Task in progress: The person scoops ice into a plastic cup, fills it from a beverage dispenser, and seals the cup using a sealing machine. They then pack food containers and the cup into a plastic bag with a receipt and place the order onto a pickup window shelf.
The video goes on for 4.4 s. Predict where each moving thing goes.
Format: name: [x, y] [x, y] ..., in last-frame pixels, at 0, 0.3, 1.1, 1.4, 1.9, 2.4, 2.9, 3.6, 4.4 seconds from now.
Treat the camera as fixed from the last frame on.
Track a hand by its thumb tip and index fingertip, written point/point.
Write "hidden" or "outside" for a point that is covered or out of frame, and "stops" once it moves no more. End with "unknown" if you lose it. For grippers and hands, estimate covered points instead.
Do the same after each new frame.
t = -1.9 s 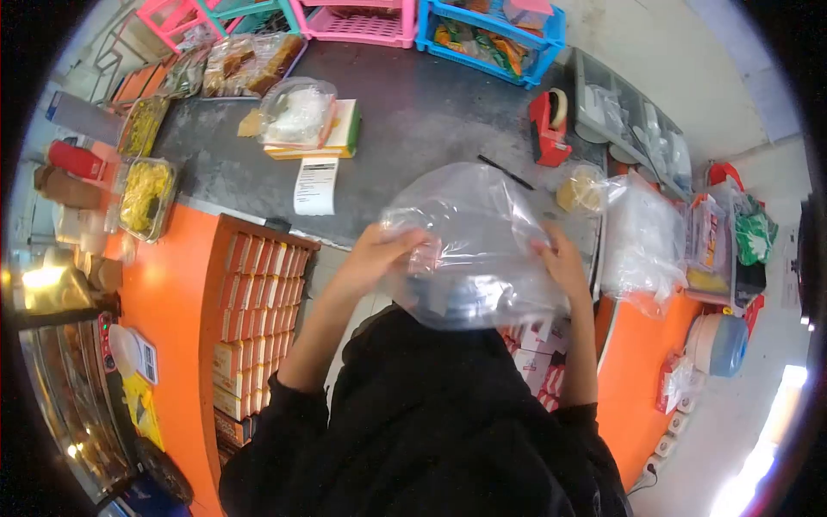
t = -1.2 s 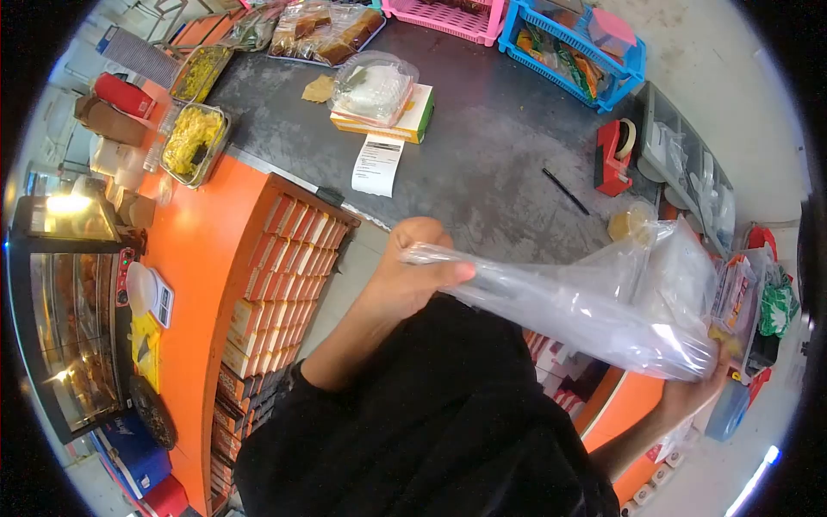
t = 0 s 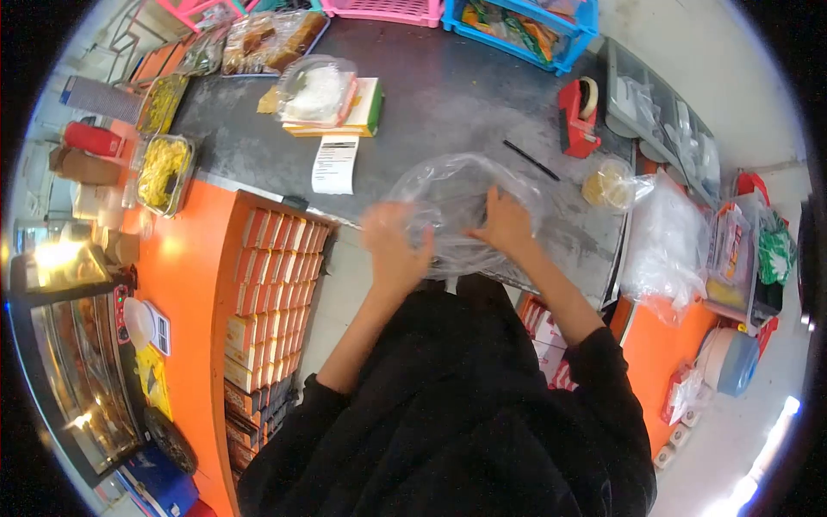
clear clamshell container of rice: [315, 93] [315, 93] [313, 91] [337, 82] [445, 93] stops
small square printed food box: [344, 106] [344, 106] [344, 106] [344, 106] [344, 106] [365, 43] [389, 54] stops
black wrapped drinking straw: hidden hidden hidden hidden hidden hidden hidden [672, 125] [673, 152]
left hand: [421, 213]/[411, 197] [450, 241]/[438, 186] [283, 117]/[287, 109] [292, 93]/[291, 89] [271, 130]/[271, 121] [284, 183]/[281, 174] [296, 177]/[293, 176] [442, 187]/[434, 175] [428, 200]/[421, 192]
right hand: [469, 228]/[496, 191] [499, 245]/[515, 186] [326, 79]/[358, 80] [351, 66]/[369, 66] [414, 67]/[447, 42] [362, 63]/[359, 21] [497, 65]/[486, 35] [673, 134]/[673, 132] [705, 154]/[705, 158]

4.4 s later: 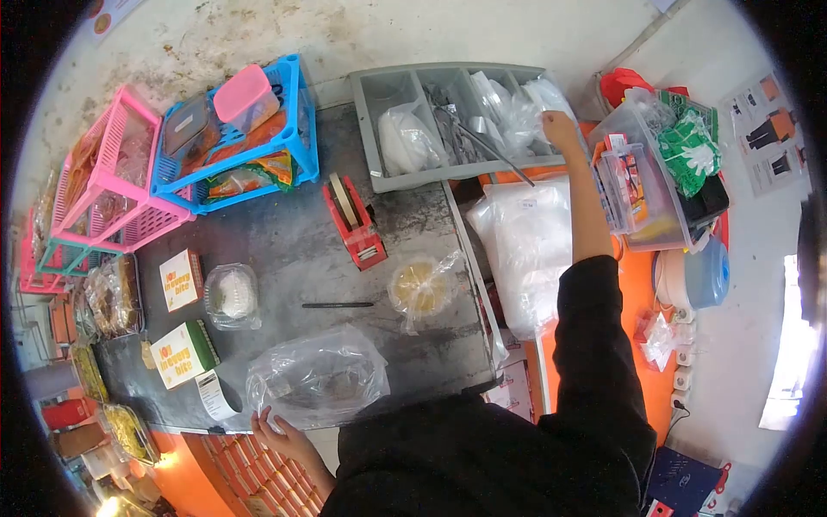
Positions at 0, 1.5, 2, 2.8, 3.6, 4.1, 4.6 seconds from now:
clear plastic carrier bag: [318, 377] [318, 377] [364, 398] [296, 386] [296, 386] [296, 386] [286, 384]
clear clamshell container of rice: [231, 295] [231, 295] [231, 295] [226, 302] [298, 385] [299, 391] [299, 391]
small square printed food box: [181, 279] [181, 279] [181, 279] [181, 279] [181, 279] [181, 279] [179, 313]
large rectangular printed food box: [184, 353] [171, 364] [261, 412] [290, 391] stops
white paper receipt: [216, 396] [216, 396] [216, 396] [216, 396] [219, 415] [203, 420] [219, 390]
left hand: [273, 418]/[266, 412] [232, 433]/[225, 423] [255, 408]/[240, 392] [198, 407]/[184, 411] [201, 411]/[197, 405] [247, 432]/[209, 415] [240, 407]/[226, 393]
right hand: [537, 115]/[541, 116] [195, 385]/[156, 361] [276, 448]/[212, 424] [219, 310]/[228, 273] [293, 381]/[302, 349] [175, 292]/[203, 279] [171, 319]/[184, 296]

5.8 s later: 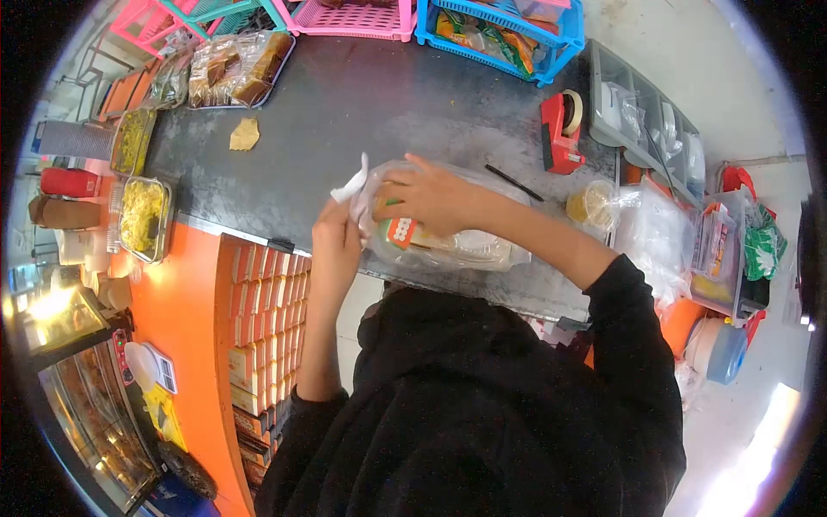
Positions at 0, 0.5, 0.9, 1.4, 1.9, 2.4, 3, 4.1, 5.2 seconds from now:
clear plastic carrier bag: [446, 222] [480, 173] [480, 173] [480, 217] [470, 218] [451, 219] [455, 220] [470, 223] [500, 218]
clear clamshell container of rice: [481, 243] [481, 243] [481, 243] [481, 243] [481, 243] [481, 243] [473, 220] [486, 224] [498, 217]
small square printed food box: [398, 225] [410, 191] [410, 191] [410, 191] [410, 191] [410, 191] [399, 186] [441, 209] [441, 209]
white paper receipt: [351, 182] [474, 216] [559, 282] [562, 205] [542, 184] [539, 182] [557, 188] stops
left hand: [350, 225]/[363, 199] [455, 270]/[459, 229] [418, 231]/[369, 167] [377, 233]/[370, 204] [379, 235]/[376, 206] [373, 225]/[377, 224] [401, 206]/[371, 176] [389, 208]/[391, 208] [413, 283]/[357, 166]
right hand: [412, 213]/[384, 214] [452, 241]/[460, 179] [555, 271]/[566, 267] [542, 214]/[555, 200] [534, 203]/[547, 177] [545, 196]/[552, 174] [488, 221]/[510, 221] [501, 222]/[521, 219] [610, 299]/[648, 242]

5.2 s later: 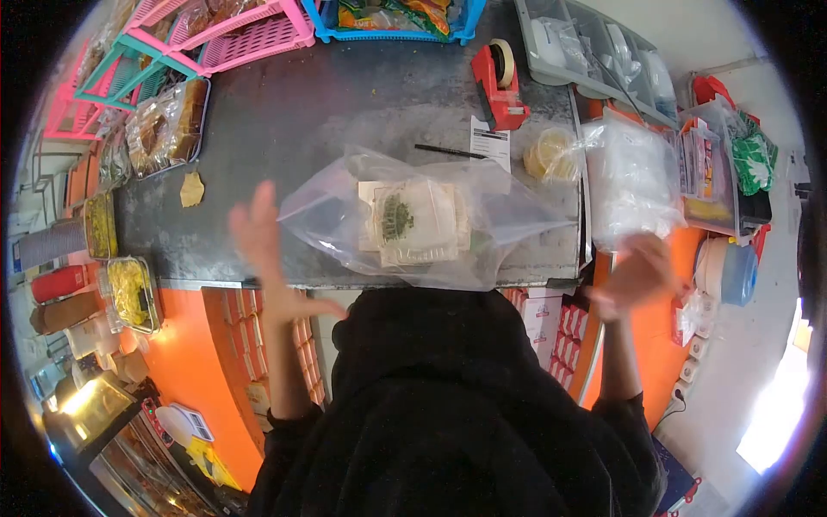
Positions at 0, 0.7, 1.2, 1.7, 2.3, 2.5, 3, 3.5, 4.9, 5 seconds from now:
clear plastic carrier bag: [420, 220] [439, 219] [442, 233] [421, 248] [439, 224] [398, 247] [315, 143] [412, 242] [413, 228] [409, 229]
clear clamshell container of rice: [417, 220] hidden hidden [419, 214] [368, 171] [354, 160] [324, 136] hidden [410, 207] [403, 212]
left hand: [353, 309]/[251, 225] [428, 240]/[429, 216] [418, 253]/[424, 208] [423, 273]/[397, 192] [426, 289]/[466, 250] [416, 261]/[428, 230] [283, 136]/[266, 148] [404, 218]/[400, 209] [389, 249]/[390, 229] [389, 242]/[378, 216]
right hand: [569, 281]/[607, 202] [439, 214]/[440, 190] [387, 247]/[399, 196] [392, 272]/[397, 258] [373, 310]/[361, 282] [380, 299]/[368, 214] [326, 170]/[351, 129] [415, 188]/[351, 178] [567, 44]/[569, 45] [568, 50]/[572, 49]

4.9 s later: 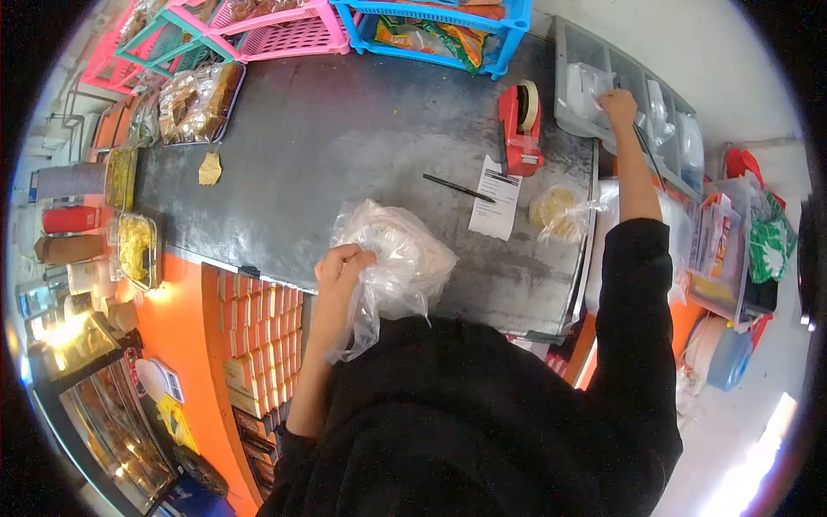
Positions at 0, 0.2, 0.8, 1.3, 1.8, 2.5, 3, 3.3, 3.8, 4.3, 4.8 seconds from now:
clear plastic carrier bag: [392, 265] [386, 265] [396, 251] [396, 246] [356, 275] [261, 271] [279, 275] [281, 276] [311, 274] [317, 276] [319, 284]
clear clamshell container of rice: [392, 246] [384, 248] [400, 264] [408, 239] [365, 273] [325, 274] [295, 274] [289, 271] [320, 263] [334, 269] [325, 282]
black wrapped drinking straw: [649, 155] [649, 155] [649, 155] [627, 185] [480, 336] [289, 303] [303, 326] [296, 395] [315, 302] [329, 292] hidden
left hand: [366, 279]/[371, 260] [367, 273]/[362, 246] [386, 252]/[398, 228] [377, 265]/[350, 226] [308, 249]/[266, 236] [234, 238]/[207, 218] [237, 235]/[204, 198] [212, 243]/[200, 216] [242, 286]/[221, 257] [228, 279]/[196, 255] [235, 262]/[225, 200]
right hand: [601, 96]/[603, 97] [601, 102]/[606, 101] [614, 110]/[613, 105] [652, 148]/[659, 152] [620, 405]/[594, 362] [245, 279]/[270, 286] [275, 319]/[297, 315] [267, 367]/[265, 365] [340, 322]/[344, 324] [342, 315]/[346, 304] [411, 389]/[417, 368]

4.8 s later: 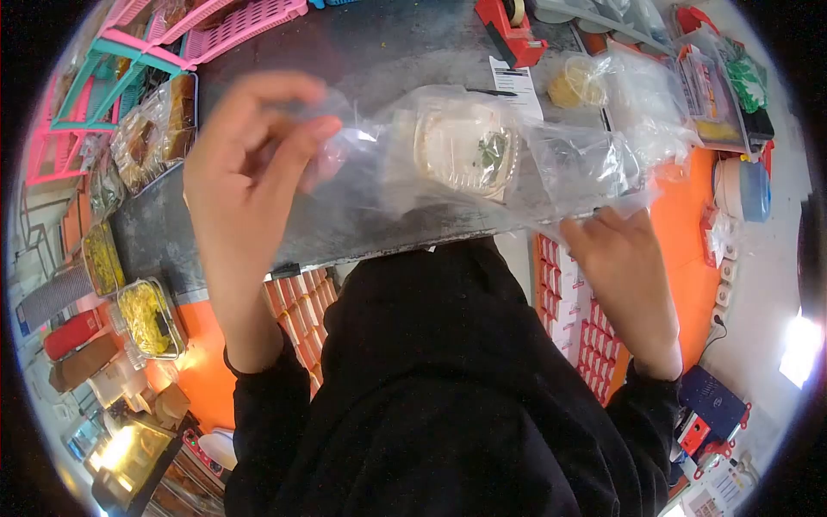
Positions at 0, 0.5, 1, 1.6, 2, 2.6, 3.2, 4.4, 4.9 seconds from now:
clear plastic carrier bag: [459, 155] [489, 163] [470, 157] [456, 202] [404, 193] [357, 104] [484, 151] [470, 141] [449, 131]
clear clamshell container of rice: [467, 149] hidden hidden hidden hidden hidden hidden [450, 127] hidden
large rectangular printed food box: hidden hidden hidden hidden hidden hidden [507, 127] [504, 124] [489, 116]
left hand: [325, 163]/[281, 87] [451, 166]/[463, 121] [460, 159]/[458, 127] [449, 224]/[476, 184] [406, 172]/[414, 160] [312, 84]/[312, 71] [456, 161]/[459, 154] [444, 156]/[436, 140] [429, 149]/[432, 135]
right hand: [576, 268]/[579, 235] [502, 183]/[516, 122] [477, 198]/[494, 127] [411, 284]/[404, 275] [468, 113]/[476, 68] [331, 153]/[335, 82] outside outside [509, 163]/[514, 153]

